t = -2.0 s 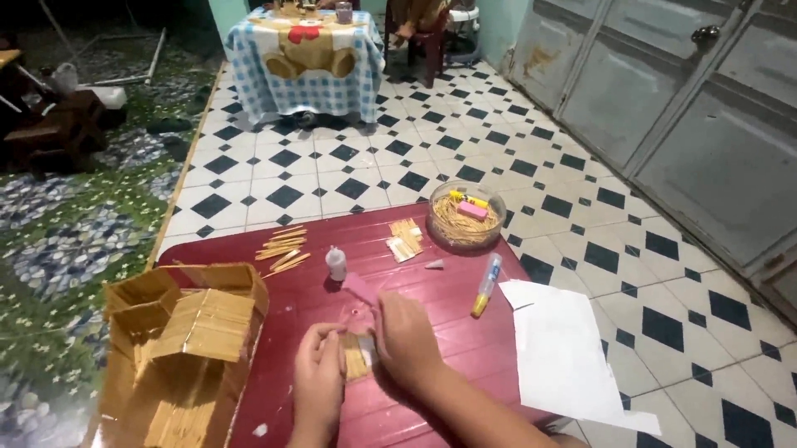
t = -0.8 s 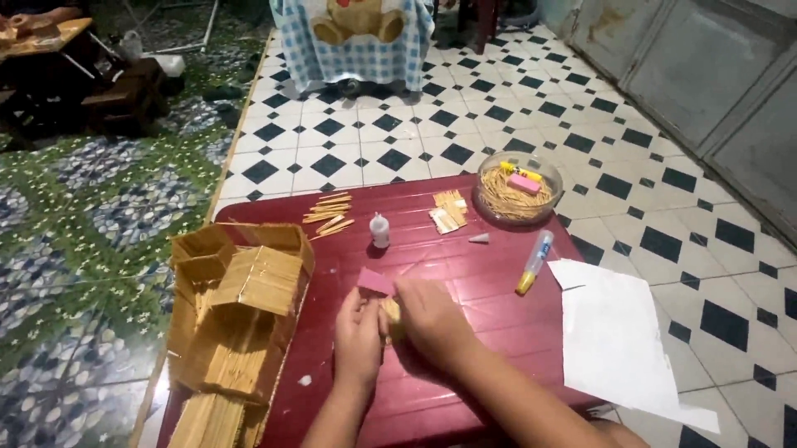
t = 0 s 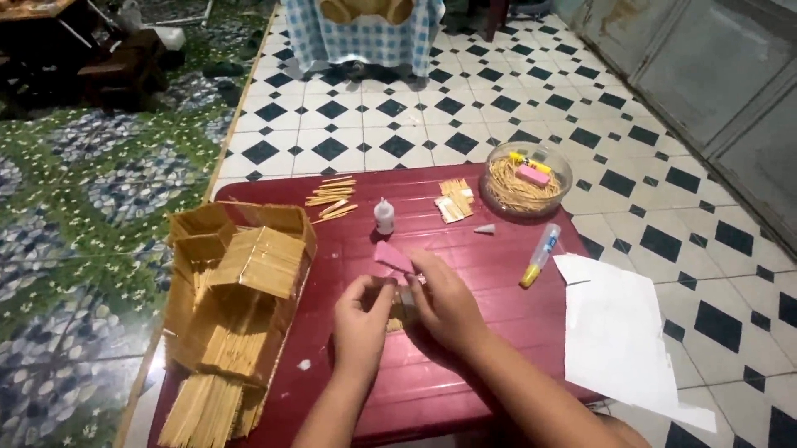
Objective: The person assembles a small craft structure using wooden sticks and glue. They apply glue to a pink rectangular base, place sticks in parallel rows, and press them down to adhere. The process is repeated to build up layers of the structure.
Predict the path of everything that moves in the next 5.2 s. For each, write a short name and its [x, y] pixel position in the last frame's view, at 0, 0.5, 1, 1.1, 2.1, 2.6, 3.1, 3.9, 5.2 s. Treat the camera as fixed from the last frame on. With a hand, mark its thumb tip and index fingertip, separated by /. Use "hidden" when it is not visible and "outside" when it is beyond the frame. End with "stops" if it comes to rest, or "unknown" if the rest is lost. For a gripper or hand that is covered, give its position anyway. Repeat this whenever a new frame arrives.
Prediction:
pink rectangular block: [395, 259] [393, 267] [389, 272] [408, 246] [383, 270] [399, 260] [410, 246] hidden [419, 251]
left hand: [392, 283]/[396, 290] [387, 282]/[387, 293] [384, 284]/[387, 293] [394, 287]/[401, 295] [382, 293]/[395, 291] stops
right hand: [409, 278]/[397, 258] [402, 289]/[404, 285] [412, 278]/[410, 279] [422, 269]/[417, 264] [409, 285]/[409, 292] [415, 275]/[411, 267] [416, 273]/[410, 274] [417, 285]/[407, 278] [418, 279]/[419, 262]

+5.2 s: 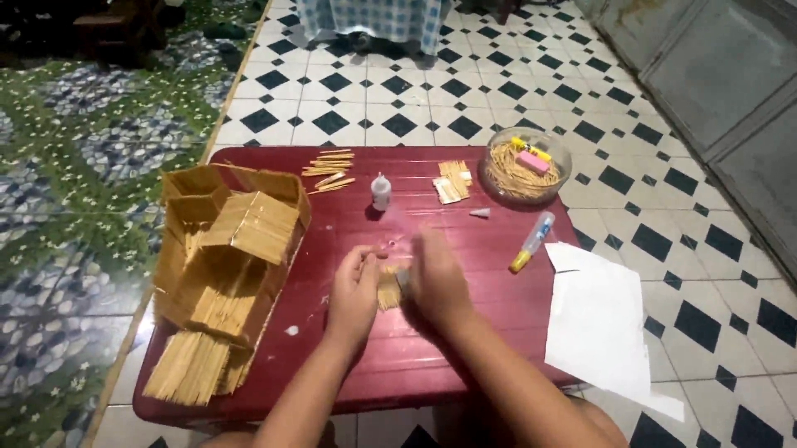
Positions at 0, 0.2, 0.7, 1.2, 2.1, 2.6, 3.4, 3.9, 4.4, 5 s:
pink rectangular block: [412, 220] [410, 215] [423, 234] [417, 236] [403, 240] stops
left hand: [370, 256]/[387, 254] [369, 258]/[386, 253] [364, 250]/[370, 248] [386, 258]/[390, 254] [387, 269]/[394, 247] [379, 283]/[384, 275] stops
right hand: [409, 251]/[412, 235] [408, 249]/[407, 237] [434, 245]/[442, 243] [395, 286]/[388, 236] [394, 292]/[395, 240] [410, 309]/[405, 263] [403, 307]/[396, 271] [399, 305]/[393, 276] [399, 301]/[394, 277] [397, 296]/[393, 275]

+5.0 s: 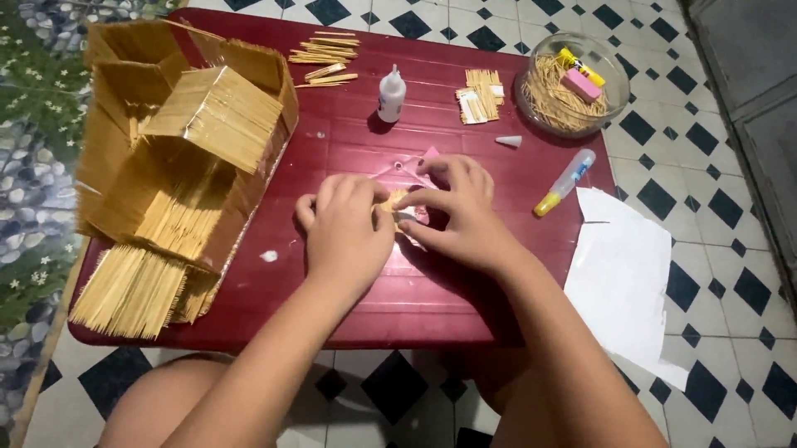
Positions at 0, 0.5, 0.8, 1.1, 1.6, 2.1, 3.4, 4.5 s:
right hand: [400, 231]/[398, 205] [404, 235]/[404, 206] [399, 246]/[395, 191] [396, 244]/[392, 193] [395, 244]/[392, 193] [397, 245]/[393, 191] [421, 220]/[402, 215] [421, 226]/[399, 220]

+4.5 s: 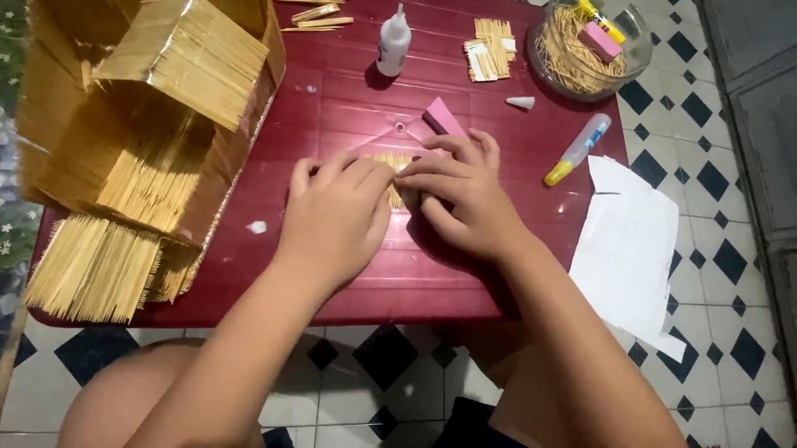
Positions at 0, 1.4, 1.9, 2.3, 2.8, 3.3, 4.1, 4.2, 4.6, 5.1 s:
left hand: [379, 195]/[390, 181] [387, 193]/[387, 177] [389, 199]/[384, 158] [404, 215]/[390, 161] [401, 214]/[389, 161] [403, 211]/[389, 159] [393, 197]/[388, 148] stops
right hand: [425, 196]/[401, 189] [423, 190]/[399, 180] [433, 179]/[404, 172] [443, 175]/[413, 164] [419, 189]/[404, 185] [412, 192]/[401, 188] [426, 185]/[402, 172] [424, 189]/[402, 177] [431, 193]/[402, 181] [423, 195]/[401, 184]

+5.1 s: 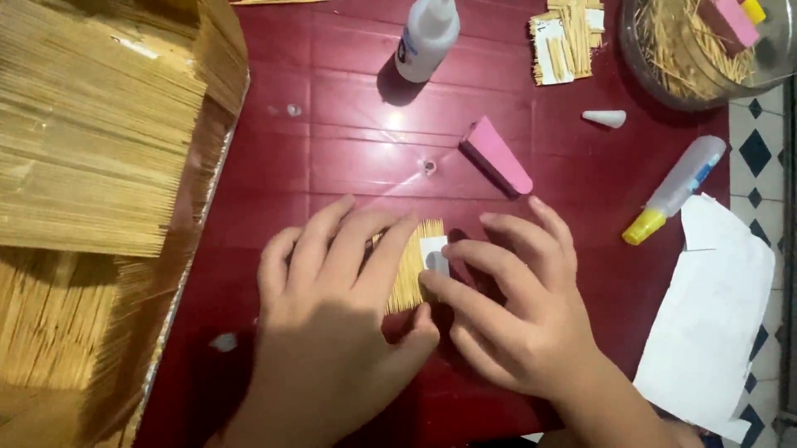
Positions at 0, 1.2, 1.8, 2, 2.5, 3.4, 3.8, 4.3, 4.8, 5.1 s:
left hand: [421, 308]/[414, 227] [424, 308]/[416, 234] [424, 302]/[421, 235] [415, 300]/[416, 233] [435, 299]/[414, 219] [369, 270]/[391, 236] [401, 278]/[433, 225] [366, 198]/[390, 142] [360, 201]/[380, 168] [358, 227]/[375, 243]
right hand: [466, 298]/[433, 280] [471, 295]/[442, 255] [472, 310]/[434, 284] [484, 298]/[438, 250] [508, 217]/[517, 231] [620, 192]/[625, 198] [677, 164]/[678, 137] outside outside outside

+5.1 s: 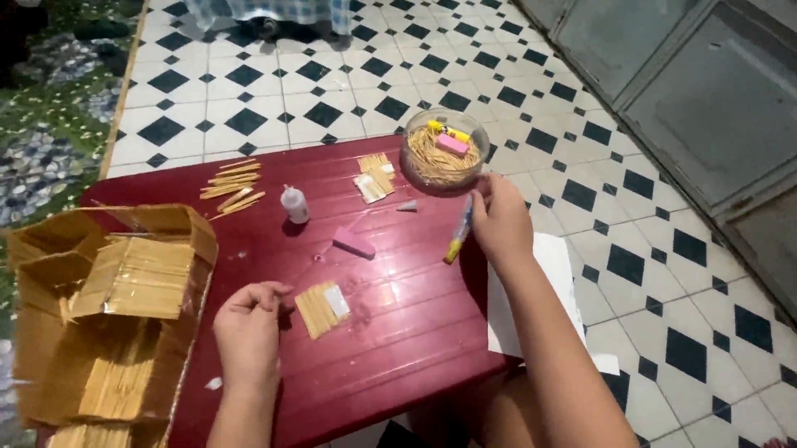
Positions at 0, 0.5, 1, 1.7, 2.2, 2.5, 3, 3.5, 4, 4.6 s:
left hand: [275, 309]/[275, 308] [279, 302]/[266, 265] [251, 296]/[240, 269] [254, 293]/[244, 265] [255, 289]/[251, 264] [263, 295]/[260, 260] [265, 316]/[257, 264] [274, 307]/[268, 263] stops
right hand: [476, 193]/[472, 181] [334, 322]/[343, 326] [301, 349]/[305, 349] [305, 352]/[310, 348] [307, 353]/[313, 353] [293, 361]/[323, 362] [473, 338]/[454, 348] [501, 368]/[470, 349] [489, 381]/[465, 369] [488, 392]/[463, 368]

